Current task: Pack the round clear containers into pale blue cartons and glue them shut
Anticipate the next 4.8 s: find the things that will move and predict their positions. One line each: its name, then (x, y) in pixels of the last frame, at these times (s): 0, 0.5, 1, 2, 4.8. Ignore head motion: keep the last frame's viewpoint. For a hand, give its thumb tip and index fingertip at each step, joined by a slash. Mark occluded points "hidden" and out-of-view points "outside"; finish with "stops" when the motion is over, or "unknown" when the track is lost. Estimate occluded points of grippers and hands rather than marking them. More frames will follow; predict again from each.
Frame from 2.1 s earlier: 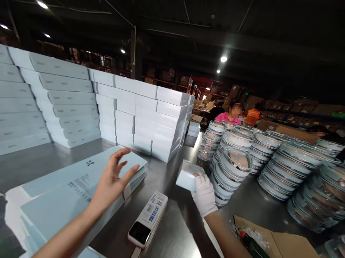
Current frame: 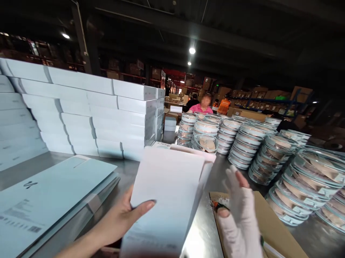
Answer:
pale blue carton: (164, 201) (177, 207) (182, 210) outside outside
left hand: (154, 198)/(158, 183) (156, 194)/(169, 187) (169, 211)/(154, 167) outside/(170, 240) outside/(158, 253)
right hand: (218, 207)/(235, 174) (198, 200)/(197, 175) (210, 198)/(218, 174) (283, 255)/outside outside/(216, 208)

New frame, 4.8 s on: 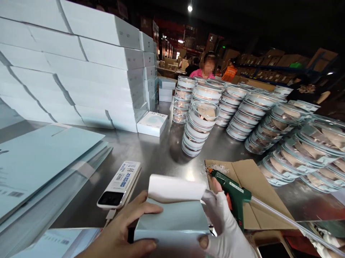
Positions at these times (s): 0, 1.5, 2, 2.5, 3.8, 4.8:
pale blue carton: (172, 222) hidden (198, 174) (184, 198) (167, 190) (178, 187)
round clear container: (204, 113) (211, 111) (215, 129) (224, 164) hidden hidden
right hand: (203, 246)/(214, 175) (209, 118)/(213, 108) unknown

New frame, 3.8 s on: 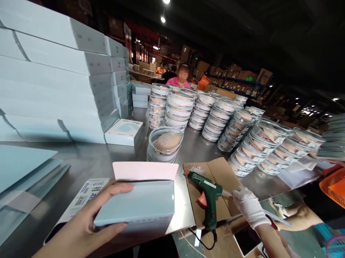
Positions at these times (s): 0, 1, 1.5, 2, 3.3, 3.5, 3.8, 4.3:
pale blue carton: (140, 201) (152, 195) (158, 193) (150, 197) (134, 196) (143, 180) (117, 114) (117, 119)
pale blue carton: (22, 165) (22, 165) (22, 165) (22, 165) (22, 165) (22, 165) (22, 165) outside
green hot glue gun: (207, 192) hidden hidden hidden (181, 196) (181, 196) hidden hidden
left hand: (121, 211)/(127, 190) (137, 206)/(143, 180) (149, 209)/(153, 181) (129, 216)/(138, 185) (99, 187)/(108, 173) (86, 177)/(92, 156) outside outside

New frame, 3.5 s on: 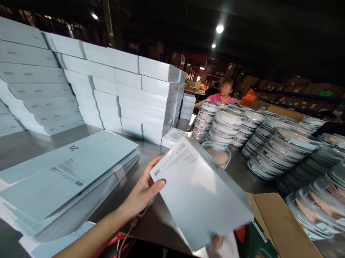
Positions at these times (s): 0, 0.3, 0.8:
pale blue carton: (199, 193) (178, 128) (174, 131)
pale blue carton: (75, 166) (75, 166) (68, 165)
left hand: (165, 175)/(164, 159) (109, 146)/(106, 139) (87, 142)/(70, 145)
right hand: (214, 215)/(204, 191) (183, 139)/(189, 129) (175, 135)/(177, 130)

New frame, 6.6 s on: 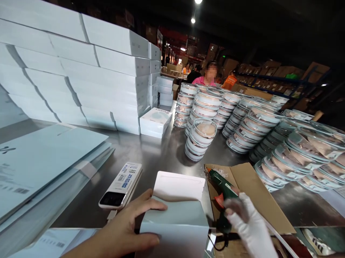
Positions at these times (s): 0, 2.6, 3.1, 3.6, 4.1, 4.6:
pale blue carton: (175, 222) (187, 195) (175, 199) (173, 194) (172, 194) (168, 192)
green hot glue gun: (225, 192) (235, 206) (235, 206) (235, 206) (235, 206) (231, 198)
round clear container: (205, 130) hidden (173, 187) hidden hidden hidden
left hand: (149, 245)/(162, 211) (162, 211)/(173, 173) (147, 225)/(154, 175) (156, 185)/(163, 179) (160, 196)/(164, 181) (151, 207)/(160, 183)

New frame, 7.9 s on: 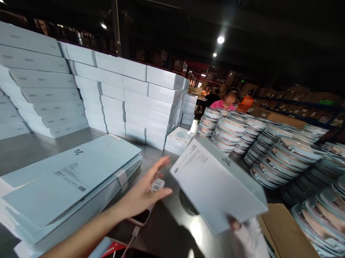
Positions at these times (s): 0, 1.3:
pale blue carton: (216, 185) (189, 128)
pale blue carton: (75, 172) (164, 208)
left hand: (172, 185)/(170, 159) (152, 232)/(170, 180)
right hand: (227, 195)/(223, 180) (205, 229)/(191, 230)

